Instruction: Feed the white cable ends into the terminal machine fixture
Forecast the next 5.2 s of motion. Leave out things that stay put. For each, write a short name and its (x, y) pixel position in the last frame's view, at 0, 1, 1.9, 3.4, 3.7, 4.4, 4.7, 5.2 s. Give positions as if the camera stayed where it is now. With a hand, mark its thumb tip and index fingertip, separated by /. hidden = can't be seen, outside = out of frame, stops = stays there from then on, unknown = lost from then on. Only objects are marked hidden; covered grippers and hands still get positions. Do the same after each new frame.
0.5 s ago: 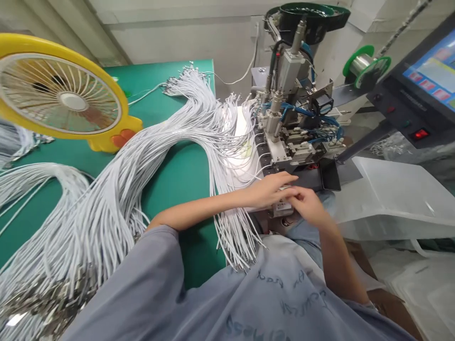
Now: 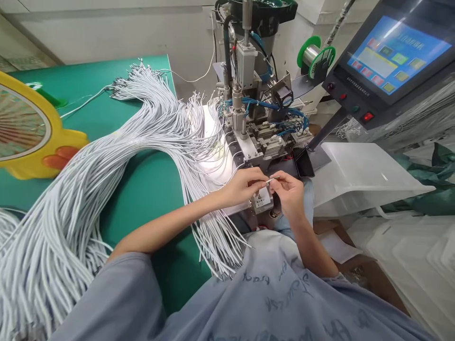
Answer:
white cable: (267, 181) (262, 177) (254, 173) (246, 169) (243, 168) (240, 164) stops
white cable: hidden hidden hidden hidden (219, 205) (251, 192) (270, 185) (266, 178)
left hand: (268, 183)/(271, 187) (257, 176)/(257, 182) (250, 177)/(251, 179) (238, 176)/(239, 181) (243, 172)/(239, 179) (273, 196)/(275, 194) (268, 186)/(271, 187) (265, 179)/(271, 181)
right hand: (271, 179)/(269, 179) (267, 176)/(265, 185) (261, 170)/(260, 173) (269, 170)/(268, 175) (214, 203)/(211, 205) unknown

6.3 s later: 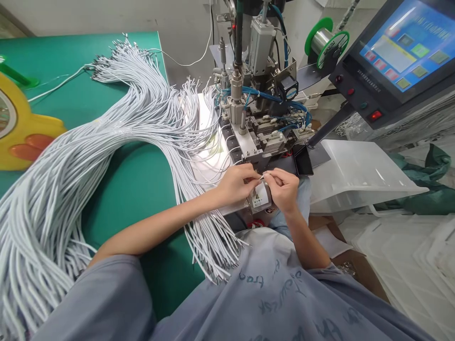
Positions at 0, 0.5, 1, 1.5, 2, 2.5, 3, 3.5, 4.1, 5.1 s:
white cable: (261, 176) (253, 171) (252, 171) (253, 171) (253, 170) (252, 170) (244, 168) (235, 166) stops
bunch of white cables: hidden hidden hidden hidden hidden hidden hidden (204, 128) (206, 120) (202, 104)
left hand: (259, 179)/(262, 182) (248, 174)/(248, 177) (245, 176)/(254, 173) (247, 175)/(252, 173) (248, 175)/(252, 174) (247, 175)/(252, 174) (236, 174)/(236, 179) (204, 135)/(208, 129) (211, 142)/(210, 124) (204, 110)/(204, 99)
right hand: (265, 174)/(261, 179) (260, 169)/(259, 171) (258, 170)/(258, 172) (258, 167)/(258, 170) (258, 168)/(258, 172) (256, 167)/(260, 174) (269, 165)/(269, 173) (253, 176)/(252, 183) stops

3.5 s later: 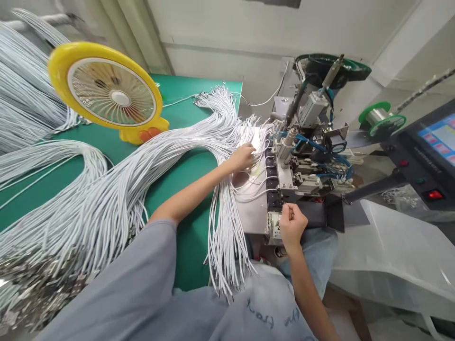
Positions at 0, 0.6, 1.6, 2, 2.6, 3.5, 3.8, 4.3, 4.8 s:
bunch of white cables: (255, 152) (258, 146) (258, 133) (255, 129) (251, 135) (251, 160) (256, 175) hidden hidden
white cable: hidden hidden hidden hidden hidden hidden (252, 236) (288, 230) (294, 206)
left hand: (253, 157)/(257, 153) (255, 163)/(259, 149) (258, 138)/(261, 130) (259, 135)/(257, 131) (253, 142)/(253, 135) (248, 166)/(250, 166) (256, 180)/(256, 181) (298, 224)/(304, 223) (294, 208)/(295, 212)
right hand: (284, 205)/(280, 211) (284, 206)/(282, 211) (284, 206)/(281, 212) (284, 206)/(281, 213) (283, 205)/(280, 213) (278, 214)/(274, 218) (250, 236)/(247, 235) (279, 226)/(277, 227) (294, 206)/(293, 205)

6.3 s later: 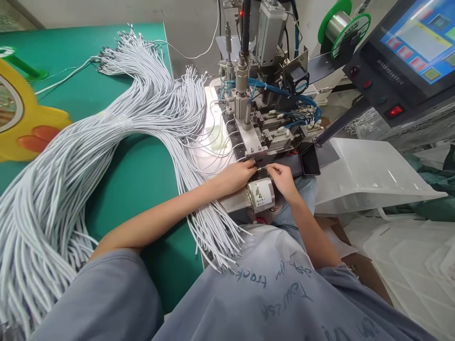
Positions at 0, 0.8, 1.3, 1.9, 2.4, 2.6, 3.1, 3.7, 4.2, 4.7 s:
white cable: (257, 169) (257, 168) (256, 167) (243, 162) stops
white cable: hidden hidden hidden hidden (244, 208) (260, 200) (250, 206) (276, 186) (271, 180) (267, 177)
left hand: (249, 172)/(252, 173) (248, 173)/(257, 170) (246, 174)/(252, 171) (235, 166)/(236, 167) (268, 184)/(269, 184) (271, 190)/(278, 183) (271, 183)/(277, 180) (271, 185)/(274, 188) (265, 182)/(271, 186) (258, 179)/(260, 181)
right hand: (267, 167)/(263, 169) (261, 167)/(262, 170) (258, 164)/(262, 171) (239, 203)/(236, 202) (239, 202)/(232, 201) (252, 202)/(249, 205) (243, 204)/(238, 205) (277, 185)/(278, 183) (274, 180)/(269, 180) (271, 177)/(270, 187)

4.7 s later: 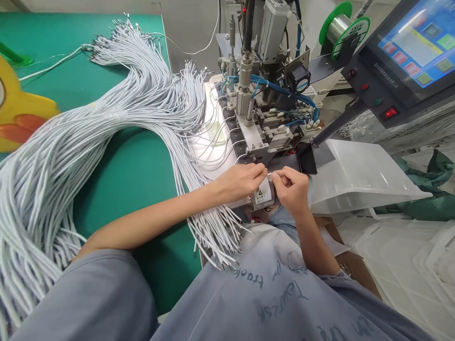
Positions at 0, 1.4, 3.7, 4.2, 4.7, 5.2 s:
white cable: (269, 173) (257, 166) (241, 156) stops
white cable: hidden hidden (255, 216) (271, 175) (270, 177) (266, 173)
left hand: (259, 176)/(260, 178) (248, 172)/(256, 169) (278, 199)/(282, 196) (266, 176)/(268, 181) (263, 177)/(269, 182) (255, 175)/(258, 179)
right hand: (272, 174)/(271, 184) (261, 166)/(262, 169) (252, 201)/(248, 201) (280, 173)/(275, 172) (272, 176)/(269, 178) (268, 173)/(267, 182)

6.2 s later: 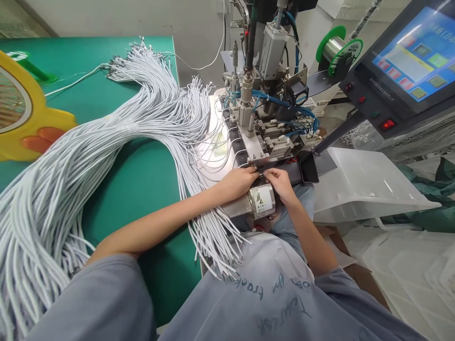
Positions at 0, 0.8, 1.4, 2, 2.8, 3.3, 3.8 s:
white cable: (258, 173) (259, 175) (257, 175) (245, 169) (244, 166) stops
white cable: hidden hidden hidden hidden (263, 204) (279, 193) (276, 191)
left hand: (251, 178)/(254, 178) (250, 180)/(256, 178) (247, 181)/(249, 181) (235, 172)/(238, 175) (277, 204)/(279, 198) (274, 193)/(275, 199) (274, 194)/(277, 197)
right hand: (263, 172)/(263, 176) (263, 172)/(263, 177) (260, 171)/(264, 178) (236, 215)/(234, 213) (248, 212)/(242, 212) (280, 195)/(279, 194) (277, 192)/(272, 191)

